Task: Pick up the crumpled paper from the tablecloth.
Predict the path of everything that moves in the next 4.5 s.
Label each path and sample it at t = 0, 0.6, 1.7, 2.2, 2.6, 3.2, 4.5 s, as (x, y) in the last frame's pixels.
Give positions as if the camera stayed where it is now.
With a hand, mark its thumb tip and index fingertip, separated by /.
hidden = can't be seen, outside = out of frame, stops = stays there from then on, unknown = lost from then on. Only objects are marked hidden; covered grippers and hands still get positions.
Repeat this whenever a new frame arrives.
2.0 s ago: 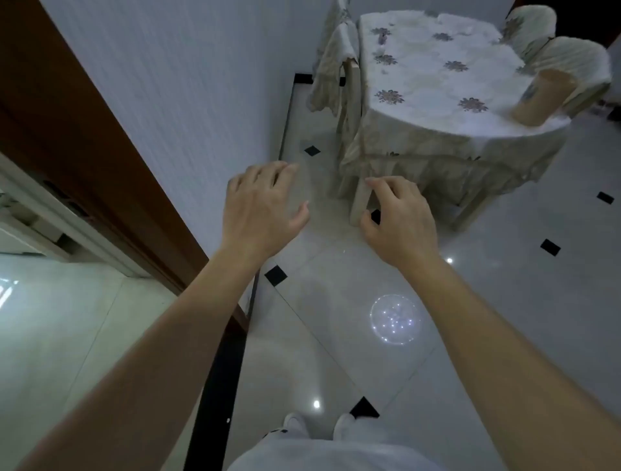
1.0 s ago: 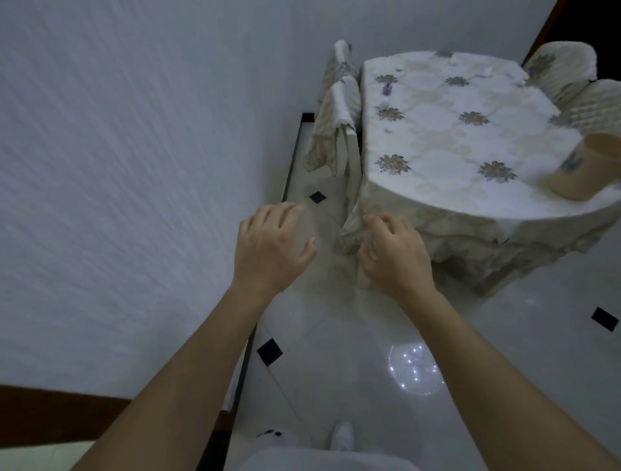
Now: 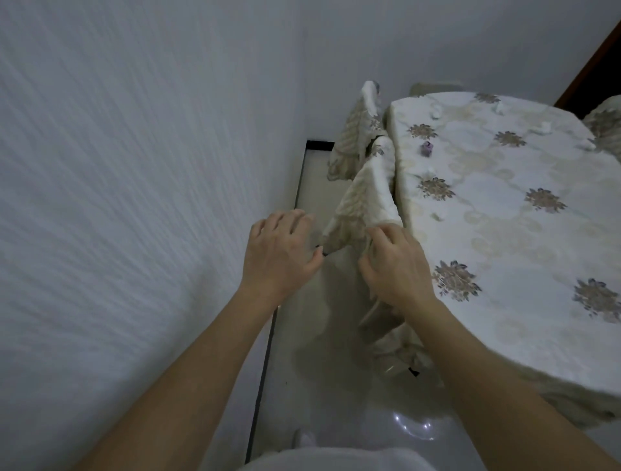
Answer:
crumpled white paper ball: (427, 175) (427, 175) (427, 175) (433, 178) (428, 185) (470, 156) (481, 232)
small crumpled white paper: (438, 216) (438, 216) (438, 216) (438, 216) (439, 215) (484, 182) (429, 269)
left hand: (318, 248)/(306, 221) (315, 151)/(307, 136) (430, 146)/(439, 144) (430, 170)/(439, 172) (424, 179)/(434, 180) (467, 150)/(467, 153) (474, 225)/(471, 221)
right hand: (369, 257)/(372, 237) (350, 162)/(353, 149) (451, 176)/(464, 172) (437, 206)/(450, 215) (437, 208)/(441, 213) (484, 171)/(478, 179) (438, 258)/(423, 263)

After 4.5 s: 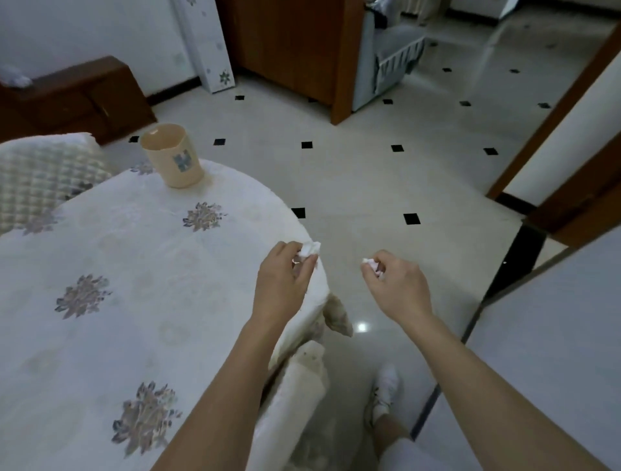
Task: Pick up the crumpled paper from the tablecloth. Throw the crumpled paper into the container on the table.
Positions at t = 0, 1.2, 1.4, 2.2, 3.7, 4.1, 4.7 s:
crumpled white paper ball: (309, 251) (339, 130) (311, 111) (243, 81) (153, 118) (154, 131) hidden
small crumpled white paper: (373, 266) (377, 134) (345, 111) (273, 78) (144, 101) (145, 118) hidden
left hand: (312, 256)/(307, 262) (345, 128)/(340, 134) (316, 108)/(313, 116) (246, 77)/(246, 81) (158, 104)/(158, 111) (157, 118)/(155, 127) (155, 118)/(142, 130)
right hand: (366, 261)/(374, 274) (376, 127)/(378, 135) (343, 105)/(346, 112) (270, 72)/(273, 78) (144, 95)/(141, 100) (147, 112)/(145, 112) (146, 118)/(134, 121)

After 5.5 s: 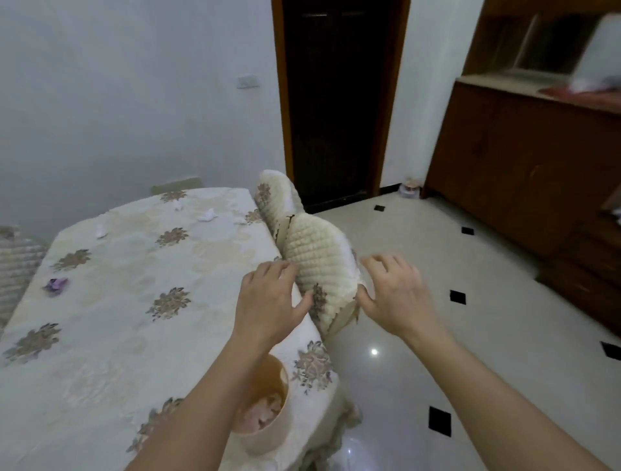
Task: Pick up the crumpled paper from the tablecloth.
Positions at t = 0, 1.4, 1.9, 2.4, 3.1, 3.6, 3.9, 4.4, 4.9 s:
left hand: (309, 291)/(295, 272) (459, 212)/(445, 203) (420, 183)/(408, 178) (388, 149)/(378, 146) (353, 127)/(343, 127) (310, 133)/(300, 135) (273, 137)/(263, 141) (241, 163)/(233, 169) (244, 187)/(240, 194)
right hand: (362, 289)/(366, 268) (489, 225)/(489, 216) (445, 191)/(443, 186) (406, 158)/(406, 153) (365, 131)/(362, 128) (319, 136)/(313, 135) (282, 141)/(276, 140) (244, 159)/(237, 159) (233, 180)/(226, 184)

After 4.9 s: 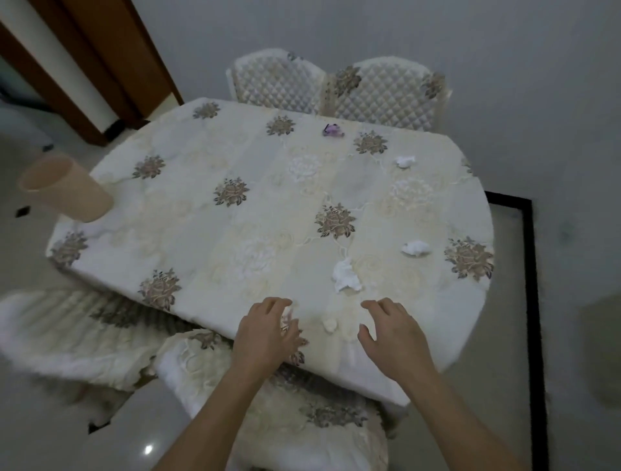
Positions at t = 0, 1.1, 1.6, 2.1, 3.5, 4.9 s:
small crumpled white paper: (286, 315) (291, 308) (303, 297) (290, 276) outside outside
tiny crumpled white paper: (330, 323) (327, 327) (338, 301) (340, 270) outside outside
left hand: (294, 322)/(290, 307) (289, 310)/(289, 306) (308, 300)/(307, 295) (298, 279)/(299, 279) outside outside
right hand: (364, 330)/(364, 311) (319, 326)/(326, 323) (331, 302)/(335, 308) (334, 272)/(337, 278) outside outside

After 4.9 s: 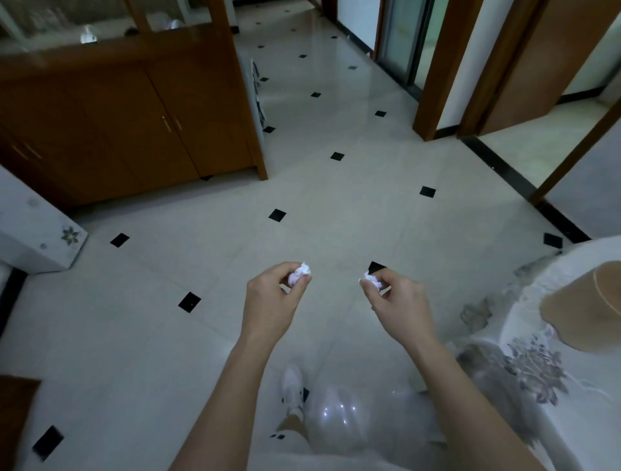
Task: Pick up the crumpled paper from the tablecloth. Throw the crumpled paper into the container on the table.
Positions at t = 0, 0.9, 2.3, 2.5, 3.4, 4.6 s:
small crumpled white paper: (299, 273) (385, 146) outside outside hidden hidden
tiny crumpled white paper: (373, 281) (439, 181) outside outside hidden hidden
left hand: (305, 274)/(308, 279) (388, 146)/(387, 151) outside outside outside (557, 309)/(583, 351)
right hand: (367, 279)/(376, 297) (436, 178)/(433, 188) outside outside outside (475, 313)/(473, 339)

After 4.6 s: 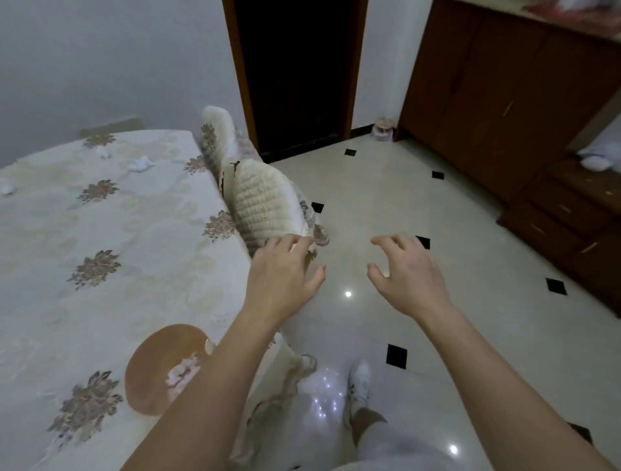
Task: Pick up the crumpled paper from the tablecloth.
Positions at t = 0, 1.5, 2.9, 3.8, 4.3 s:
left hand: (320, 266)/(307, 247) (331, 107)/(320, 104) (246, 52)/(236, 54) (148, 61)/(138, 66) (99, 70)/(89, 77)
right hand: (372, 267)/(376, 245) (359, 116)/(357, 108) (259, 54)/(254, 53) (162, 62)/(154, 61) (105, 69)/(98, 73)

